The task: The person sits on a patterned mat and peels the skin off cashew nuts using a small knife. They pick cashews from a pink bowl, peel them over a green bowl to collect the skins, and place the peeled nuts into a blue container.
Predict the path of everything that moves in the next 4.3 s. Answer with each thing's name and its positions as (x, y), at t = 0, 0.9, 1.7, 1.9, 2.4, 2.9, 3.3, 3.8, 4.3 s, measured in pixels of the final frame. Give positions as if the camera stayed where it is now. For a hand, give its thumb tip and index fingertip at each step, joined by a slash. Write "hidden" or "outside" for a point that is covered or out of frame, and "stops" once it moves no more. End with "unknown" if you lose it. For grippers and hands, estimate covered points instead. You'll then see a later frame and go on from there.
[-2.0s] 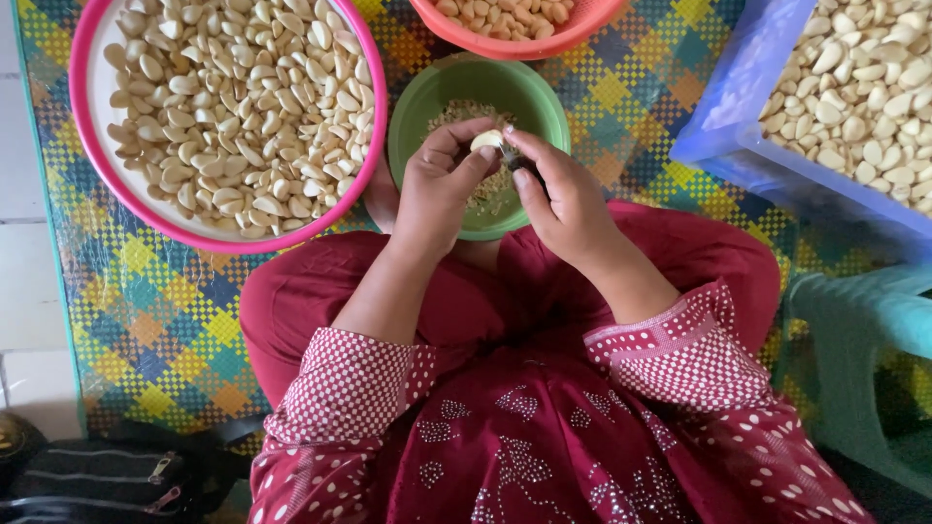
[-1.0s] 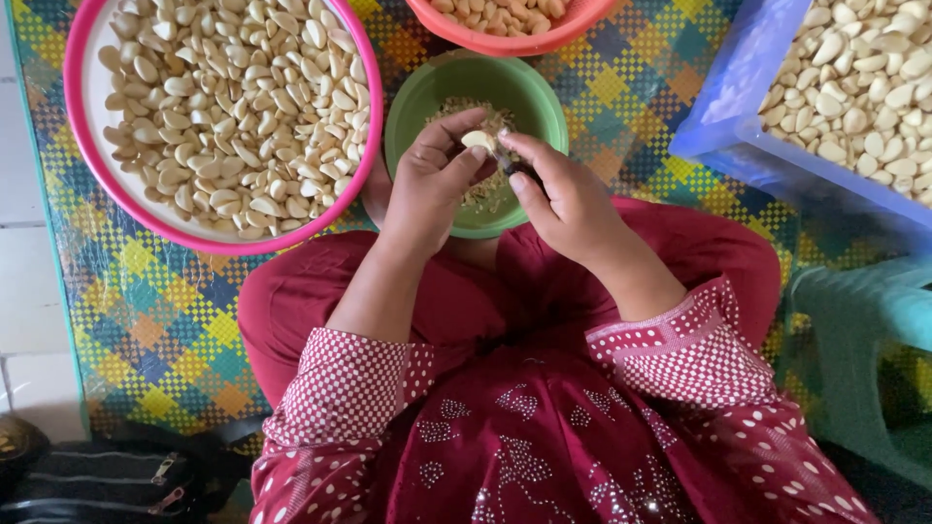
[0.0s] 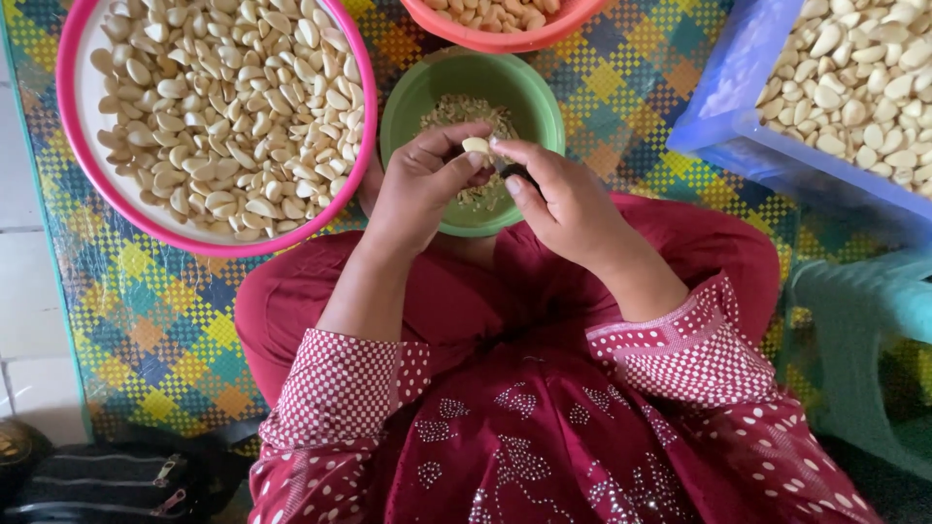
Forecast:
small black-handled knife: (510, 169) (509, 143) (516, 156) (507, 159) (484, 188) (480, 198) (499, 168) (529, 148) (505, 165)
cashew nut: hidden hidden hidden hidden hidden hidden (355, 117) (472, 132) (480, 136)
right hand: (511, 177)/(491, 143) (507, 156)/(502, 116) (500, 165)/(523, 159) (495, 170)/(513, 157) (482, 204)/(469, 172) (480, 217)/(471, 186) (479, 176)/(481, 144) (531, 151)/(517, 116) (517, 170)/(495, 133)

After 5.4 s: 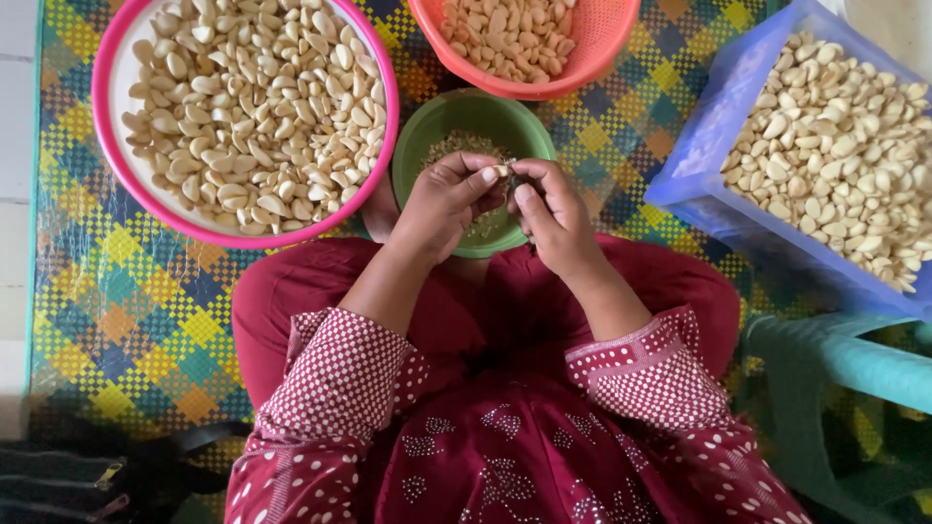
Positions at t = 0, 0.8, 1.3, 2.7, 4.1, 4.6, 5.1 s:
small black-handled knife: (515, 188) (517, 188) (517, 190) (516, 191) (532, 197) (517, 190) (516, 185)
cashew nut: (501, 170) (492, 168) (495, 165) (494, 168) (492, 167) (492, 98) (493, 26)
left hand: (496, 172)/(498, 164) (487, 171)/(490, 154) (488, 170)/(494, 146) (486, 171)/(495, 154) (485, 170)/(492, 142) (465, 152)/(474, 155) (506, 33)/(504, 8)

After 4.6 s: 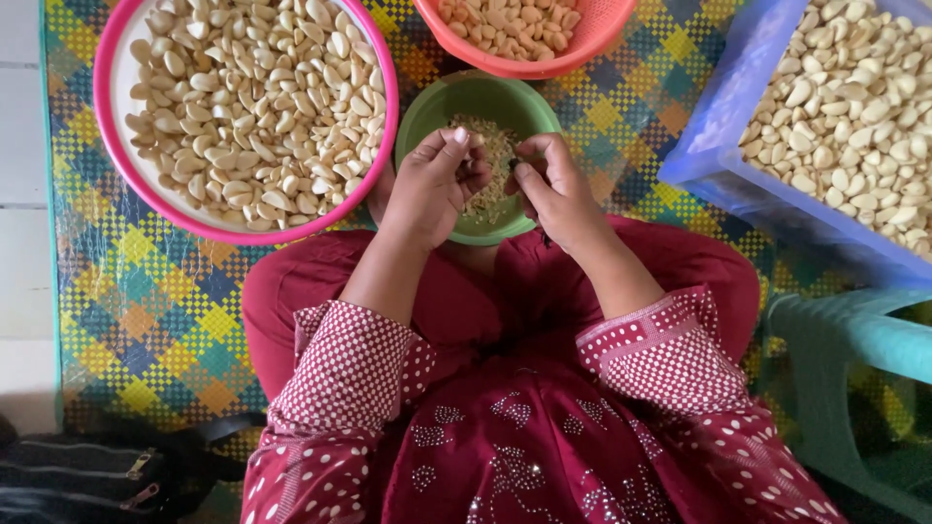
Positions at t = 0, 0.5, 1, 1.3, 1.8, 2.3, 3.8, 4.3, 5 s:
small black-handled knife: (518, 172) (518, 167) (502, 172) (501, 174) (503, 170) (512, 162) (520, 179) (504, 156) (504, 168)
cashew nut: (489, 77) outside hidden hidden hidden hidden hidden hidden hidden
cashew nut: hidden hidden hidden hidden (391, 121) (474, 139) (493, 153) (496, 13) hidden
left hand: (463, 135)/(473, 138) (501, 6)/outside (268, 105)/(281, 109) (281, 131)/(274, 111) (378, 125)/(385, 99) (476, 146)/(476, 127) (491, 157)/(494, 140) (497, 41)/outside (265, 114)/(271, 109)
right hand: (522, 167)/(521, 152) (514, 170)/(518, 160) (499, 179)/(501, 166) (500, 181)/(500, 166) (498, 177)/(493, 163) (513, 172)/(496, 138) (521, 160)/(508, 150) (513, 161)/(500, 151) (499, 176)/(500, 159)

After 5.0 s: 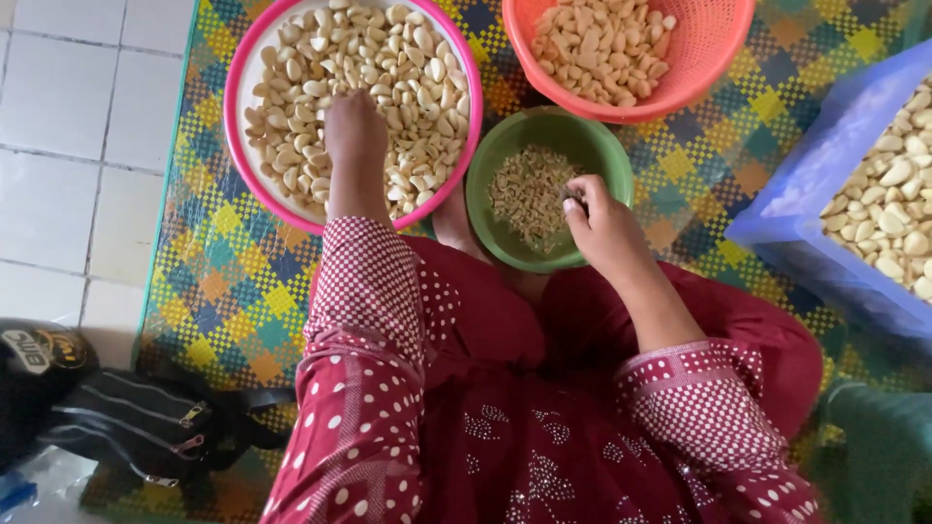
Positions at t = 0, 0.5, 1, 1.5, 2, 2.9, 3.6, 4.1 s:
small black-handled knife: (574, 198) (580, 197) (616, 205) (608, 187) (591, 189) stops
left hand: (362, 117)/(367, 114) (439, 102)/(436, 81) (561, 164)/(574, 152) (563, 159)/(577, 156) (573, 172)/(583, 151) (566, 167)/(577, 153) (571, 180)/(580, 157) (574, 182)/(582, 162)
right hand: (569, 205)/(572, 190) (571, 202)/(569, 177) (623, 182)/(608, 162) (617, 185)/(610, 156) (610, 189)/(602, 152) (600, 200)/(589, 162) (594, 196)/(585, 161) (595, 199)/(588, 170)

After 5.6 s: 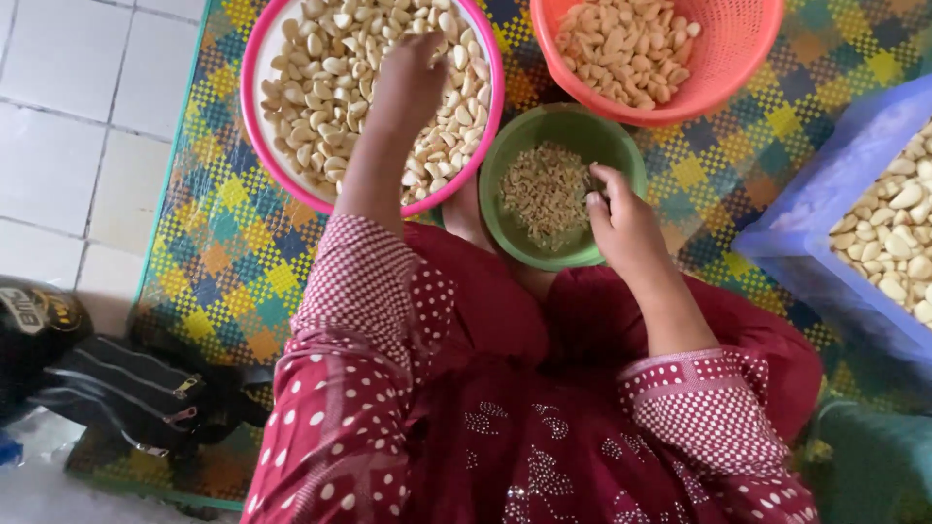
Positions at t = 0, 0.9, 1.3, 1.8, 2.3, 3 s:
cashew nut: hidden hidden (541, 134) (575, 161) (588, 171) (591, 169)
left hand: (444, 66)/(448, 40) (418, 64)/(419, 44) (534, 144)/(547, 114) (571, 167)/(581, 149) (584, 177)/(591, 162) (586, 177)/(594, 160)
right hand: (591, 200)/(590, 171) (587, 202)/(589, 171) (598, 195)/(601, 165) (615, 193)/(608, 158) (610, 193)/(603, 164) (612, 199)/(601, 173)

